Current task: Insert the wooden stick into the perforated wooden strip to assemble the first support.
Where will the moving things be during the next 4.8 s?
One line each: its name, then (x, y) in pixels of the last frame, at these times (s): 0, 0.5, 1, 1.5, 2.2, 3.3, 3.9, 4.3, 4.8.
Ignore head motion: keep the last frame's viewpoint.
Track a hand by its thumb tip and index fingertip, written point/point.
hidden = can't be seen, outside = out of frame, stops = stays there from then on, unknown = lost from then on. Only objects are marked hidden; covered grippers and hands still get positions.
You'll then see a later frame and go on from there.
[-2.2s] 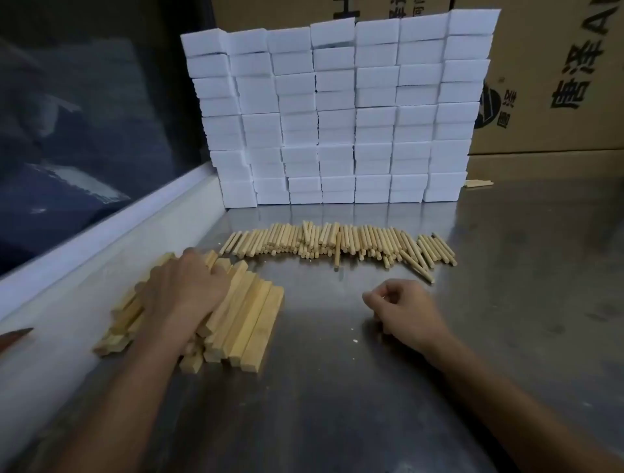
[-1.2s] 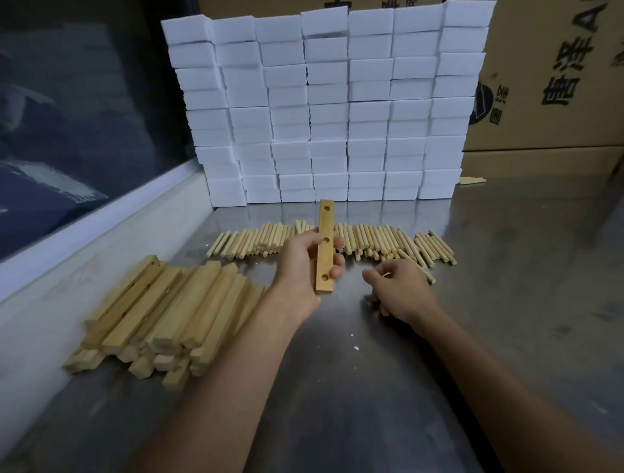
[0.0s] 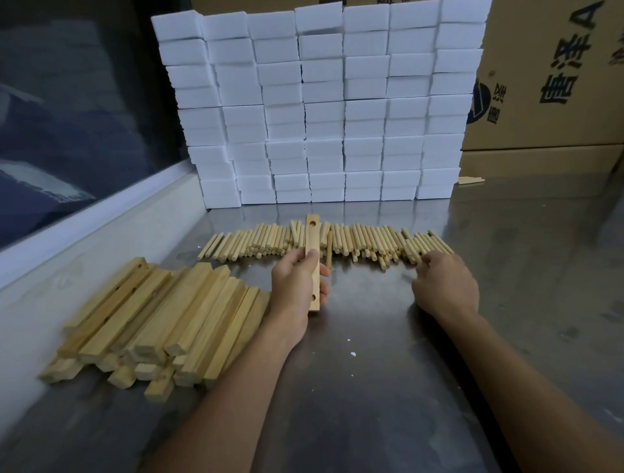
perforated wooden strip: (313, 262) (328, 250) (329, 254) (345, 262) (350, 301) (316, 277) (315, 278) (306, 278) (315, 280)
round wooden stick: (414, 250) (367, 243) (362, 251) (373, 255) (388, 244) (280, 232) (288, 225) (285, 221) (301, 219)
round wooden stick: hidden hidden hidden hidden hidden hidden (403, 254) (368, 247) (404, 242)
left hand: (313, 253)/(321, 255) (327, 255)/(337, 248) (335, 258)/(337, 254) (345, 266)/(339, 278) (355, 284)/(359, 281) (312, 268)/(312, 266) (310, 263)/(310, 265) (298, 253)/(309, 259) (314, 266)/(325, 268)
right hand: (422, 271)/(422, 272) (372, 251)/(364, 262) (365, 256)/(364, 266) (382, 256)/(368, 272) (374, 248)/(373, 251) (371, 257)/(385, 263) (405, 243)/(409, 256) (394, 224)/(387, 232) (403, 234)/(393, 236)

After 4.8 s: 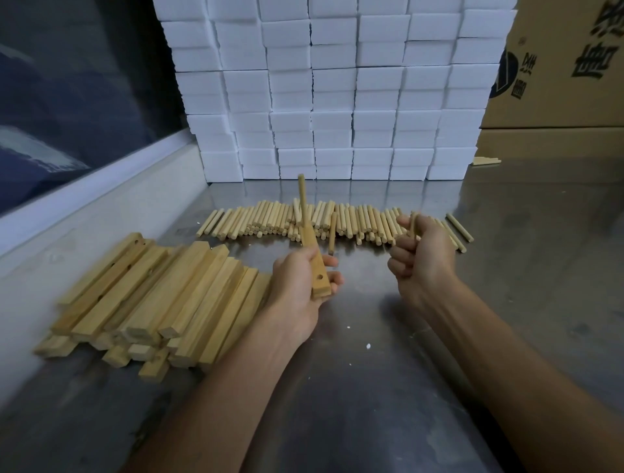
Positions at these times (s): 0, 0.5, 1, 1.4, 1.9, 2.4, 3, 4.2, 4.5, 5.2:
perforated wooden strip: (316, 263) (327, 257) (331, 262) (333, 264) (341, 267) (341, 271) (342, 270) (297, 253) (295, 252) (303, 252)
round wooden stick: (303, 199) (331, 199) (339, 202) (342, 203) (338, 208) (333, 211) (335, 210) (276, 200) (276, 200) (286, 200)
round wooden stick: (412, 227) (350, 229) (349, 226) (347, 228) (349, 224) (346, 228) (348, 227) (298, 220) (297, 220) (304, 217)
round wooden stick: (332, 232) (332, 232) (332, 232) (332, 232) (332, 232) (332, 232) (332, 232) (332, 232) (332, 228) (349, 223)
left hand: (315, 250)/(327, 251) (331, 260)/(341, 252) (337, 264)/(348, 252) (338, 264)/(350, 255) (341, 264)/(355, 253) (341, 268)/(356, 257) (342, 268)/(355, 256) (301, 256)/(300, 242) (300, 254)/(302, 247) (306, 253)/(309, 241)
right hand: (412, 219)/(401, 221) (372, 214)/(360, 225) (351, 219)/(351, 226) (336, 225)/(346, 232) (343, 229)/(342, 233) (339, 237)/(338, 235) (336, 243)/(340, 241) (335, 242)/(351, 250) (322, 238)/(338, 249) (372, 230)/(376, 231)

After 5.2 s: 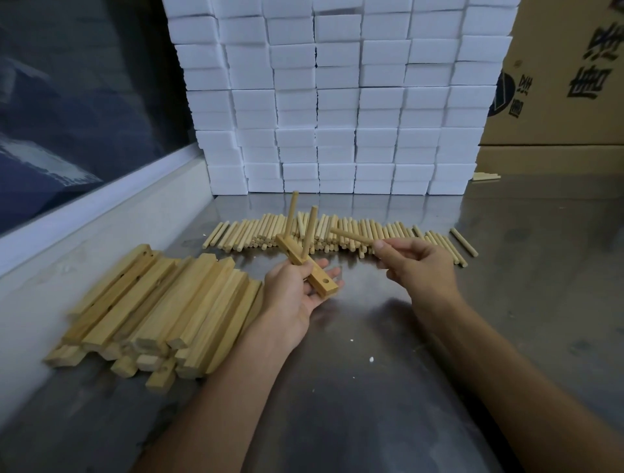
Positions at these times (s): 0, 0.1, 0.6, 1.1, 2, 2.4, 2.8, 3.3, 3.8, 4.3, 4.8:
perforated wooden strip: (307, 265) (309, 266) (318, 267) (320, 270) (318, 272) (321, 272) (321, 272) (316, 264) (328, 232) (334, 183) (313, 190)
round wooden stick: (292, 215) (292, 215) (295, 215) (302, 216) (305, 218) (307, 218) (307, 218) (296, 216) (303, 195) (317, 163) (296, 175)
round wooden stick: (309, 231) (310, 231) (313, 234) (319, 235) (323, 238) (323, 238) (322, 239) (316, 232) (334, 208) (340, 168) (316, 175)
round wooden stick: (353, 237) (358, 234) (359, 248) (350, 266) (344, 262) (346, 262) (344, 262) (340, 251) (368, 224) (366, 176) (339, 175)
left hand: (310, 266)/(313, 254) (311, 266)/(315, 254) (316, 267)/(326, 258) (319, 268)/(326, 260) (322, 271)/(330, 261) (323, 271)/(331, 260) (322, 270)/(332, 257) (317, 264)/(329, 260) (320, 262)/(315, 251) (337, 276)/(338, 275) (339, 271)/(339, 270)
right hand: (375, 245)/(379, 245) (373, 245)/(381, 249) (384, 229)/(381, 227) (368, 240)/(367, 231) (337, 249)/(349, 245) (335, 253)/(354, 248) (334, 253)/(345, 248) (316, 287)/(330, 277) (348, 253)/(354, 258) (356, 198)/(358, 202) (337, 195)/(342, 195)

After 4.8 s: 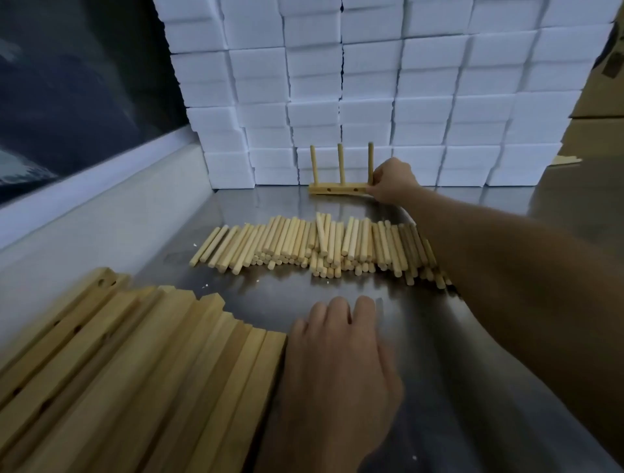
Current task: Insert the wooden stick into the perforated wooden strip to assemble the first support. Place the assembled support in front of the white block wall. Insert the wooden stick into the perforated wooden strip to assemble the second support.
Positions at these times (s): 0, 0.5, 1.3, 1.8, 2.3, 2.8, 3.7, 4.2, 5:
perforated wooden strip: (341, 189) (337, 196) (373, 220) stops
perforated wooden strip: hidden hidden (116, 385) (116, 385) (116, 385) (106, 397) (480, 350) (402, 393) (392, 358)
left hand: (384, 323)/(382, 313) (381, 329)/(375, 326) (377, 327)/(373, 327) (374, 325)/(364, 319) (307, 314)/(292, 295) (237, 318)/(216, 304) (365, 270)/(417, 205) (363, 278)/(368, 273) (365, 291)/(373, 289)
right hand: (366, 189)/(373, 189) (372, 191)/(374, 183) (393, 179)/(392, 177) (457, 211)/(445, 212) (473, 289)/(462, 291) (477, 287)/(472, 296) (433, 303)/(423, 296) (379, 325)/(361, 304) (400, 318)/(392, 324)

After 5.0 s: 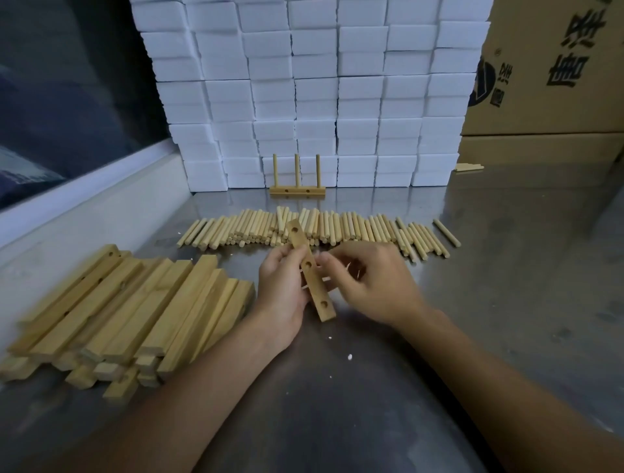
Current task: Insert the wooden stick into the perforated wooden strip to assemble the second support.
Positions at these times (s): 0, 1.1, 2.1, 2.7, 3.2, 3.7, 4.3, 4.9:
perforated wooden strip: (310, 269) (313, 277) (311, 280) (306, 264) (303, 252) (310, 254) (305, 281) (300, 284)
round wooden stick: (447, 232) (453, 244) (427, 226) (326, 238) (332, 238) (339, 241) (340, 242) (314, 221)
left hand: (304, 247)/(311, 246) (316, 251)/(324, 254) (320, 246)/(318, 255) (319, 239)/(332, 240) (316, 243)/(326, 252) (323, 251)/(331, 236) (319, 251)/(330, 246) (308, 254)/(319, 261)
right hand: (320, 254)/(320, 264) (450, 243)/(457, 250) (411, 208)/(413, 221) (330, 241)/(327, 232) (338, 241)/(337, 234) (343, 243)/(338, 245) (345, 237)/(335, 234) (391, 250)/(383, 251)

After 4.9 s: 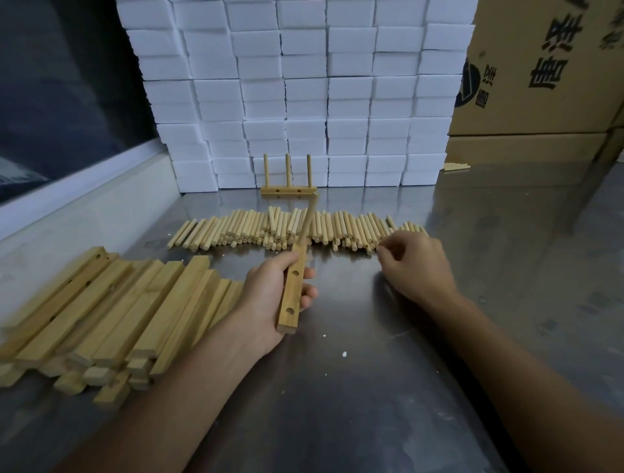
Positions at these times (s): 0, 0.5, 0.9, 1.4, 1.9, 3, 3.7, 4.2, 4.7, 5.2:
round wooden stick: (307, 219) (302, 218) (304, 218) (304, 219) (298, 216) (309, 216) (309, 216) (299, 209) (302, 211) (303, 211)
round wooden stick: (423, 231) (429, 240) (440, 223) (393, 225) (366, 219) (294, 249) (296, 250) (292, 244) (294, 247) (296, 248)
round wooden stick: (420, 239) (420, 239) (420, 239) (420, 239) (420, 239) (420, 239) (420, 239) (420, 239) (420, 240) (428, 224)
right hand: (382, 248)/(375, 249) (434, 257)/(432, 264) (436, 247)/(447, 236) (379, 217)/(388, 242) (370, 227)/(361, 228) (301, 255)/(296, 248) (298, 256)/(296, 251) (323, 236)/(323, 262) (419, 251)/(429, 268) (444, 233)/(443, 235)

